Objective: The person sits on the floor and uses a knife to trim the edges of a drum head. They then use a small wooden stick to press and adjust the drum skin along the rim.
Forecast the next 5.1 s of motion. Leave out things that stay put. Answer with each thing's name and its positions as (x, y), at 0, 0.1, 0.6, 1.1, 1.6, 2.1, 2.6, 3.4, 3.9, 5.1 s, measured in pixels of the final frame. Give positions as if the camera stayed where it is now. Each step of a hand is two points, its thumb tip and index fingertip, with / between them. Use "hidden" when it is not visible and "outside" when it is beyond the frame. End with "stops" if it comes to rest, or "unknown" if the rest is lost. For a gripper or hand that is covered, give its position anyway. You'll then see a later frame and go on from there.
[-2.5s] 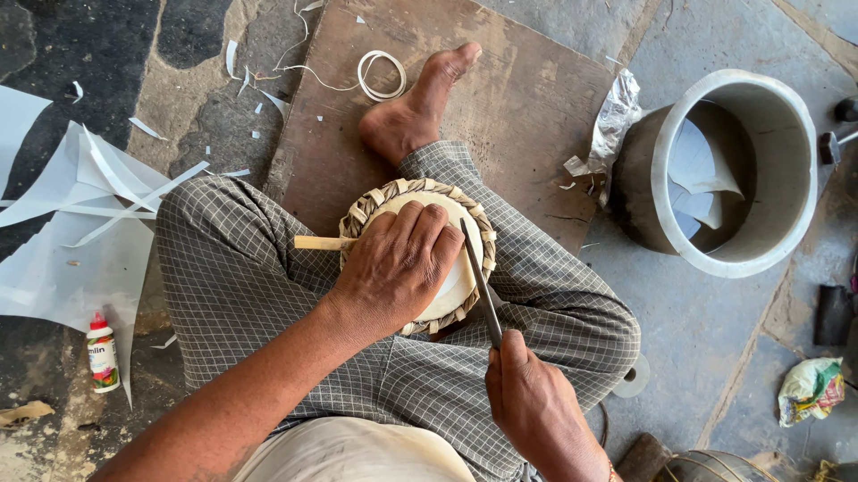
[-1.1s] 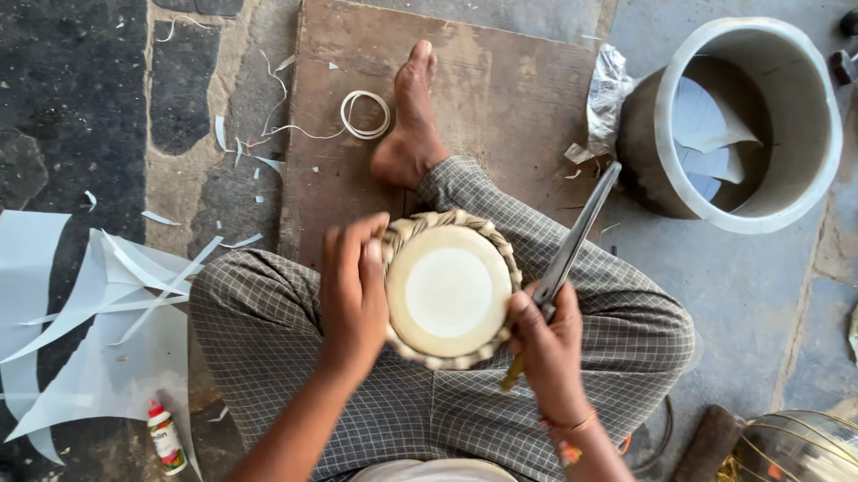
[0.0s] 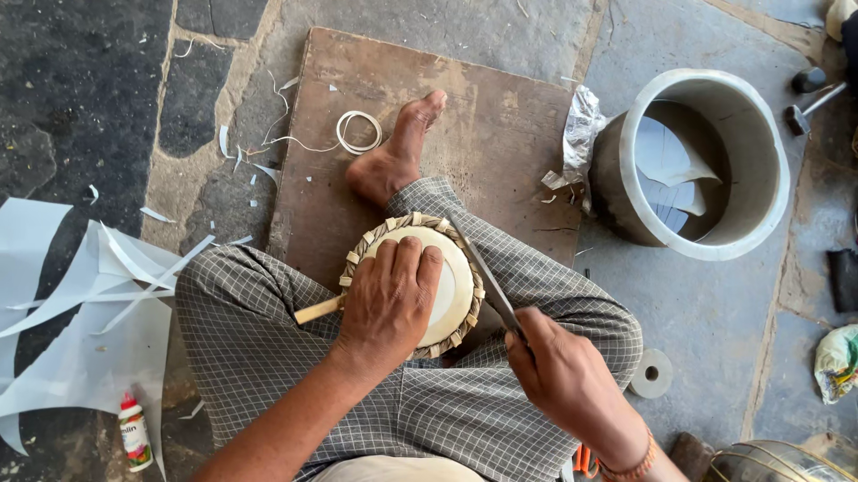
long knife with yellow handle: (503, 305) (498, 308) (493, 311) (490, 321) (486, 336) (481, 347) (505, 364) (514, 264) (517, 346) (564, 320)
small flat wooden stick: (320, 309) (317, 308) (318, 301) (321, 291) (321, 278) (321, 268) (279, 230) (271, 278) (266, 309) hidden
left hand: (421, 270)/(424, 253) (424, 271)/(427, 251) (432, 277)/(433, 257) (433, 276)/(432, 259) (436, 281)/(432, 259) (436, 284)/(434, 262) (404, 228)/(422, 219) (346, 256)/(353, 236) (383, 270)/(392, 253) (199, 288)/(176, 281)
right hand: (508, 340)/(523, 341) (510, 346)/(524, 346) (509, 356)/(522, 350) (502, 369)/(514, 367) (492, 382)/(505, 379) (480, 395)/(495, 394) (484, 406)/(488, 404) (489, 293)/(493, 297) (489, 371)/(494, 367) (556, 337)/(546, 321)

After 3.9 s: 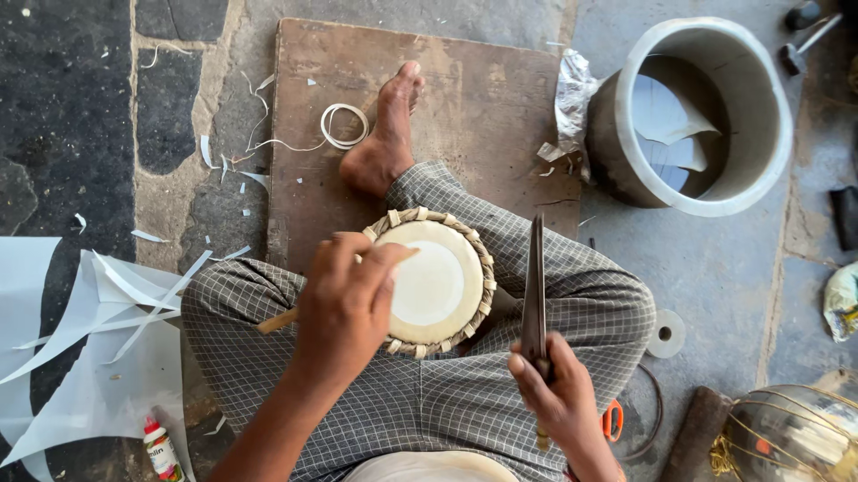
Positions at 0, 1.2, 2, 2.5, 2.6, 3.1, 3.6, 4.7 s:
small drum with braided rim: (425, 283) (425, 283) (425, 283) (423, 273) (422, 269) (428, 287) (436, 265) (443, 268)
long knife with yellow handle: (535, 328) (580, 297) (588, 401) (538, 389) (539, 385) (526, 363) (563, 333) (565, 296)
small flat wooden stick: (279, 321) hidden (202, 416) stops
left hand: (392, 269)/(399, 250) (208, 307)/(183, 303) (437, 357)/(391, 286) (433, 344)/(380, 261) (428, 349)/(385, 279) (422, 375)/(415, 310) (414, 219)/(432, 195) (418, 217)/(435, 195)
right hand: (509, 357)/(513, 352) (573, 315)/(561, 301) (599, 380)/(578, 358) (550, 370)/(535, 343) (549, 365)/(535, 340) (526, 351)/(523, 322) (461, 283)/(447, 265) (454, 275)/(439, 260)

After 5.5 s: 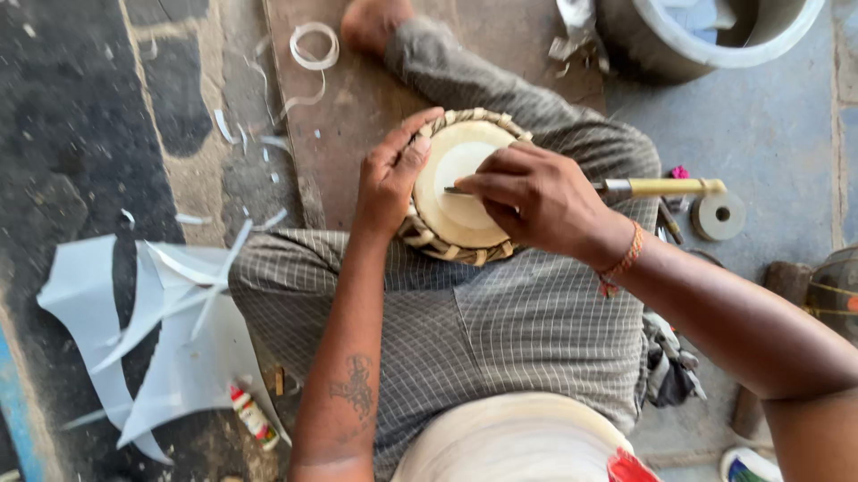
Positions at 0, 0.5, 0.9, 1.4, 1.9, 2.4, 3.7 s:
small drum with braided rim: (465, 186) (460, 174) (466, 177) (468, 181) (469, 183) (461, 162) (469, 169)
long knife with yellow handle: (598, 187) (618, 194) (610, 192) (598, 159) (597, 170) (633, 177) (610, 167)
left hand: (425, 144)/(436, 118) (411, 131)/(404, 103) (425, 121)/(434, 101) (428, 119)/(439, 97) (429, 123)/(440, 102) (426, 98)/(420, 87) (435, 100)/(446, 86)
right hand: (482, 197)/(461, 181) (499, 180)/(481, 167) (484, 183)/(461, 170) (483, 191)/(457, 172) (482, 197)/(455, 179) (505, 168)/(485, 156) (487, 191)/(457, 169)

